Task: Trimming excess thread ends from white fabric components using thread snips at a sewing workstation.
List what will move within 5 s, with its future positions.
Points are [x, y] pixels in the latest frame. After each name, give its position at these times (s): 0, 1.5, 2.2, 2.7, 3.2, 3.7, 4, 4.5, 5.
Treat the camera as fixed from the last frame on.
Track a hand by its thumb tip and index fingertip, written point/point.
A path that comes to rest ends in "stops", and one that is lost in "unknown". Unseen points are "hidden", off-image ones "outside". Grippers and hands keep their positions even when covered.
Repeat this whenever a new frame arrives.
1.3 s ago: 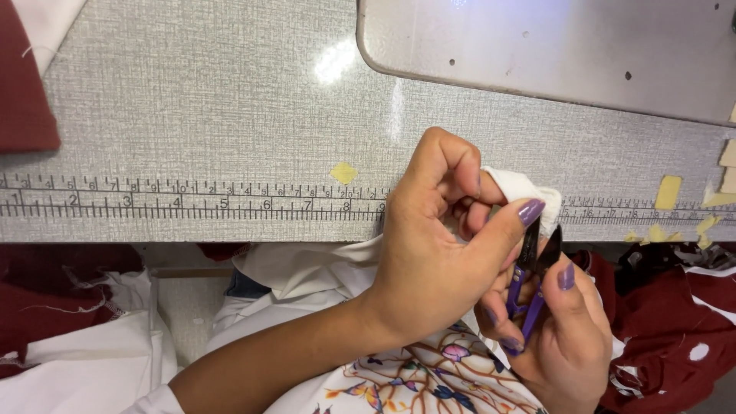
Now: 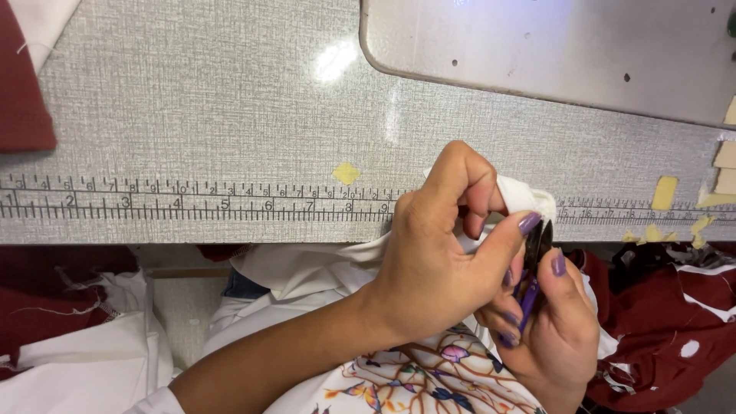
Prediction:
white fabric piece: [523, 197] [530, 203] [530, 208] [530, 208] [525, 207] [526, 205] [527, 206] [531, 209] [537, 214]
purple thread snips: [531, 282] [550, 322] [525, 299] [526, 297] [528, 296] [523, 292] [526, 289] [529, 284] [542, 298]
left hand: [523, 213]/[476, 215] [533, 219]/[479, 220] [532, 223]/[480, 226] [535, 224]/[480, 224] [529, 223]/[476, 221] [527, 220]/[472, 219] [527, 221]/[475, 224] [532, 227]/[487, 231] [535, 225]/[483, 222]
right hand: [554, 253]/[512, 281] [585, 326]/[554, 304] [559, 277]/[501, 269] [558, 276]/[509, 267] [563, 271]/[507, 267] [555, 268]/[502, 263] [559, 263]/[511, 269] [544, 258]/[515, 269] [564, 268]/[528, 291]

